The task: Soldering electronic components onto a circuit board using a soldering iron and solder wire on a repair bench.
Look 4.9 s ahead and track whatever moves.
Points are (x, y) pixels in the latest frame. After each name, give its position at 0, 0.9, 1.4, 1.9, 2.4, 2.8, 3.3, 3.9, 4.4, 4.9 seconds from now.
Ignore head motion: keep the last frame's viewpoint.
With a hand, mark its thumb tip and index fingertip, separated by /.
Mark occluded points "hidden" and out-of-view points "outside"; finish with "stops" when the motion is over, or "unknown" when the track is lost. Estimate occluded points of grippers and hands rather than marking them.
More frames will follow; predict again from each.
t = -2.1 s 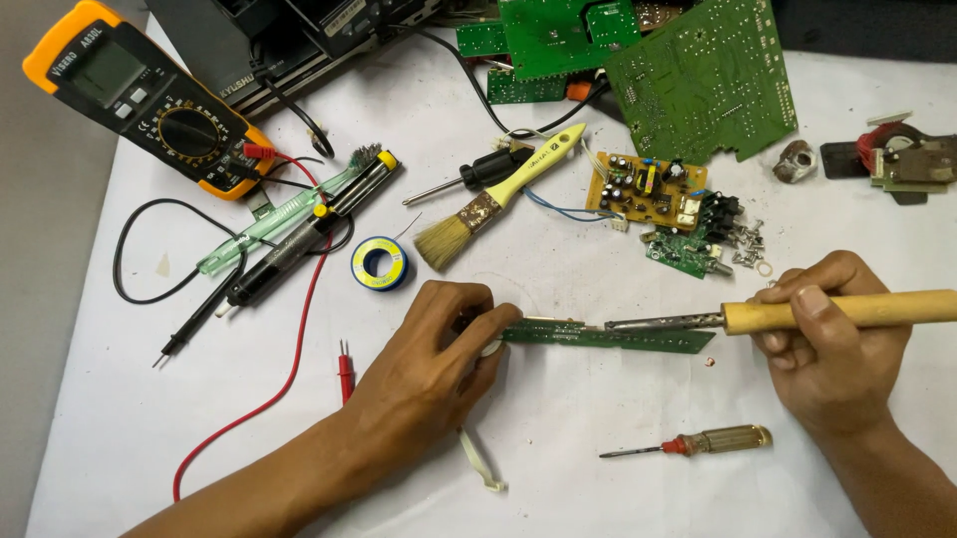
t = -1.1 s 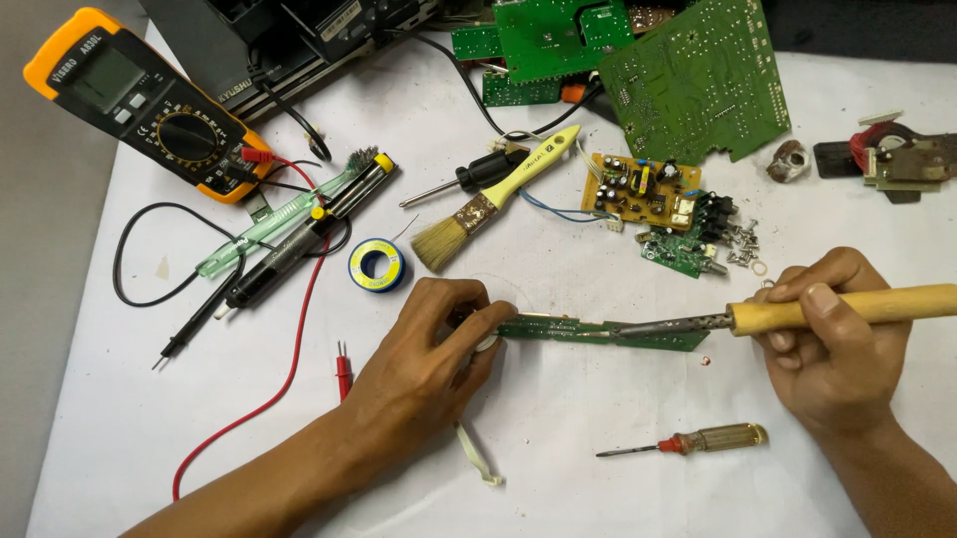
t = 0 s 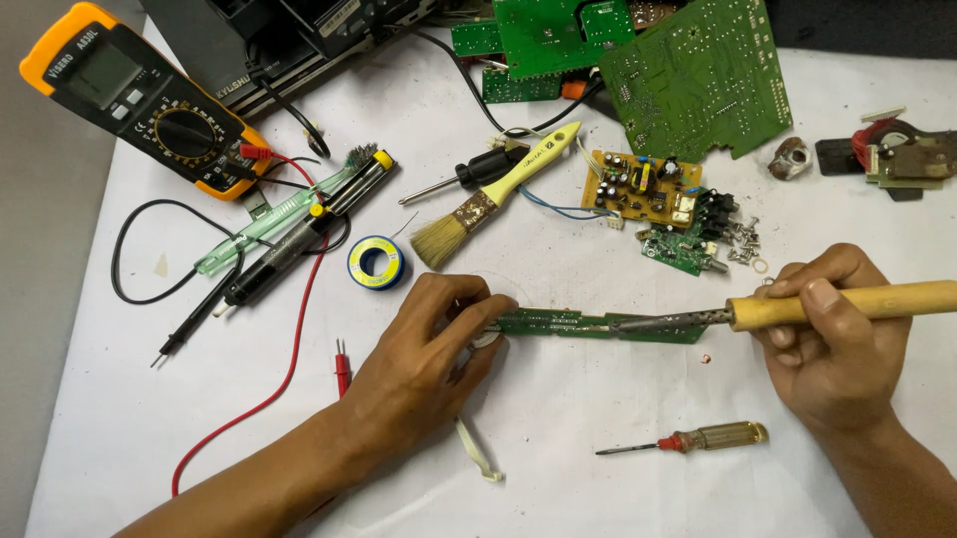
wooden-handled soldering iron: (773, 311) (764, 311) (768, 308) (767, 295) (761, 297) (761, 283) (745, 291) (752, 328) (750, 325) (742, 311)
left hand: (498, 338)/(509, 299) (505, 334)/(509, 283) (508, 335)/(511, 282) outside outside (495, 386)/(516, 362) (485, 333)/(493, 291) (486, 341)/(495, 319) (488, 344)/(498, 312) (493, 342)/(499, 291)
right hand: (809, 288)/(793, 303) (800, 288)/(783, 301) (807, 284)/(785, 298) (810, 267)/(792, 288) (804, 270)/(791, 292) (811, 262)/(784, 281) (770, 276)/(764, 287) (771, 324)/(774, 316) (774, 320)/(773, 314) (761, 290)/(771, 305)

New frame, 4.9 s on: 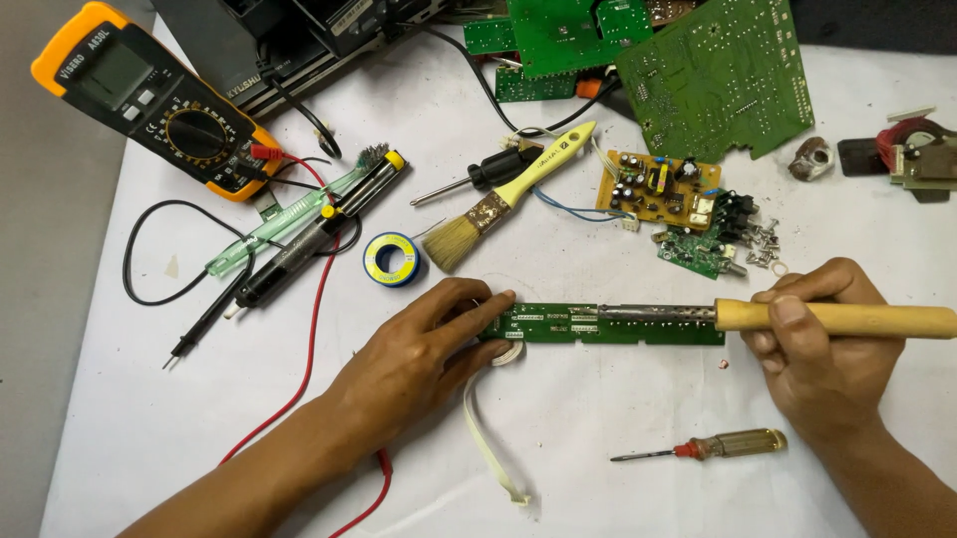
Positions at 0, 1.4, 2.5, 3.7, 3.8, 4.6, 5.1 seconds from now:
wooden-handled soldering iron: (760, 317) (751, 319) (751, 319) (761, 315) (765, 311) (783, 306) (775, 314)
blue and yellow solder wire spool: (390, 259) (390, 259) (390, 259) (390, 259) (390, 259) (368, 254) (507, 358)
left hand: (505, 347)/(512, 295) (506, 344)/(514, 297) (505, 345)/(514, 297) (506, 343)/(515, 296) (507, 343)/(515, 295) (388, 280)/(389, 221) (510, 379)/(516, 327)
right hand: (780, 295)/(790, 310) (769, 300)/(784, 311) (769, 298)/(780, 308) (781, 295)/(789, 307) (787, 292)/(791, 304) (811, 284)/(818, 297) (796, 296)/(807, 306)

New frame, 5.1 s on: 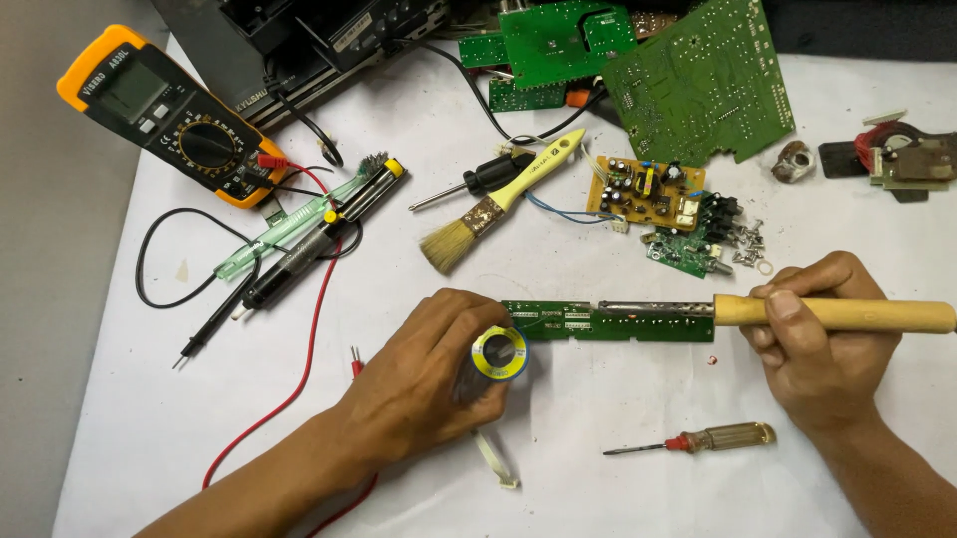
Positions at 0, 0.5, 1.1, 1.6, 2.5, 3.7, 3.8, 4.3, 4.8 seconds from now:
wooden-handled soldering iron: (758, 311) (748, 319) (742, 322) (737, 322) (734, 323) (738, 324) (739, 323) (738, 323) (763, 307)
blue and yellow solder wire spool: (499, 353) (507, 361) (508, 360) (508, 359) (507, 358) (471, 317) (466, 312) (431, 286) (433, 291)
left hand: (504, 375)/(507, 323) (509, 384)/(514, 333) (509, 384)/(513, 332) (510, 383)/(512, 330) (509, 384)/(513, 330) (481, 343)/(465, 290) (475, 337)/(462, 286) (451, 301)/(429, 266) (475, 324)/(460, 271)
right hand: (778, 293)/(789, 302) (765, 300)/(776, 307) (755, 304)/(770, 312) (750, 305)/(765, 314) (749, 305)/(764, 315) (752, 305)/(764, 313) (751, 305)/(764, 313) (750, 306)/(763, 315) (785, 287)/(791, 297)

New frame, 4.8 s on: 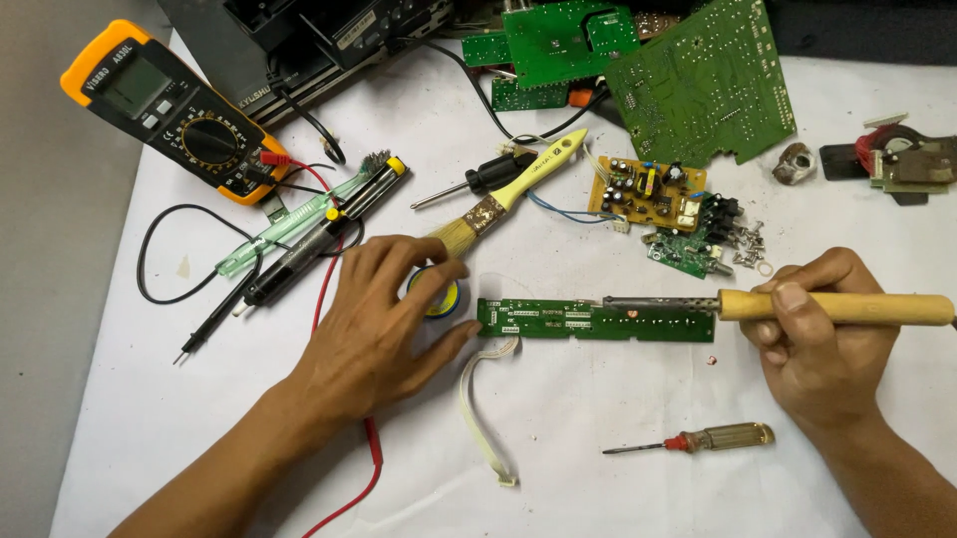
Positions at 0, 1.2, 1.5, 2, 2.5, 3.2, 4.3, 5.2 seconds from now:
wooden-handled soldering iron: (763, 306) (746, 316) (733, 309) (729, 304) (733, 311) (733, 297) (917, 241) (818, 278)
long green circuit board with ribbon cable: (595, 320) (597, 325) (601, 320) (602, 317) (601, 319) (604, 314) (647, 297) (654, 282)
left hand: (476, 322)/(460, 269) (498, 337)/(506, 301) (507, 339)/(500, 302) (511, 340)/(502, 299) (507, 333)/(505, 300) (510, 331)/(504, 293) (565, 315)/(543, 284) (563, 307)/(548, 268)
right hand: (784, 287)/(790, 297) (770, 294)/(768, 306) (758, 292)/(754, 298) (753, 286)/(753, 293) (754, 297)/(756, 302) (763, 286)/(754, 288) outside (856, 281)/(859, 272)

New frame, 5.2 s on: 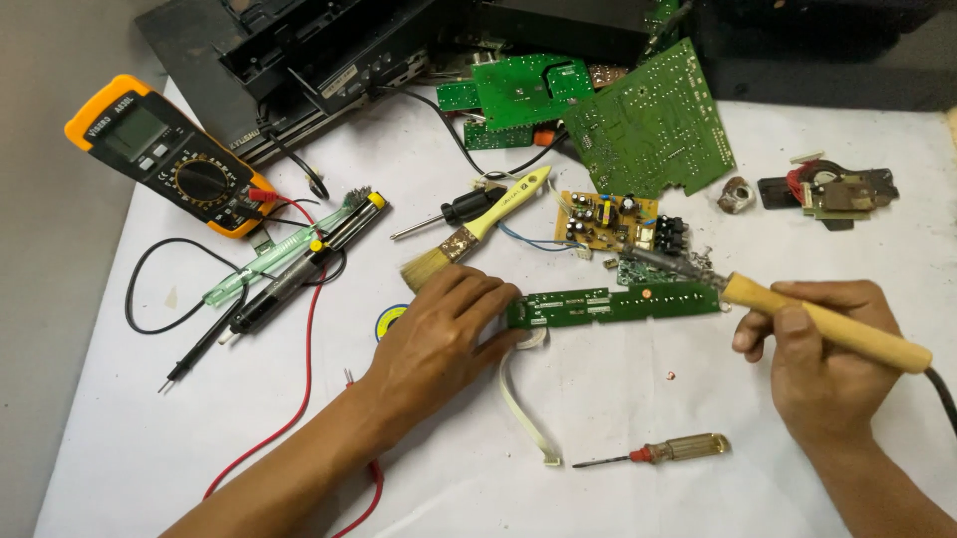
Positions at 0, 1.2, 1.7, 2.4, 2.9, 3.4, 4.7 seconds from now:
wooden-handled soldering iron: (761, 299) (716, 331) (716, 333) (691, 336) (683, 339) (685, 341) (730, 326)
right hand: (792, 302)/(796, 293) (744, 326)/(743, 324) (742, 324)/(741, 323) (715, 339)/(709, 325) (706, 342)/(701, 328) (709, 340)/(702, 328) (764, 315)/(757, 320)

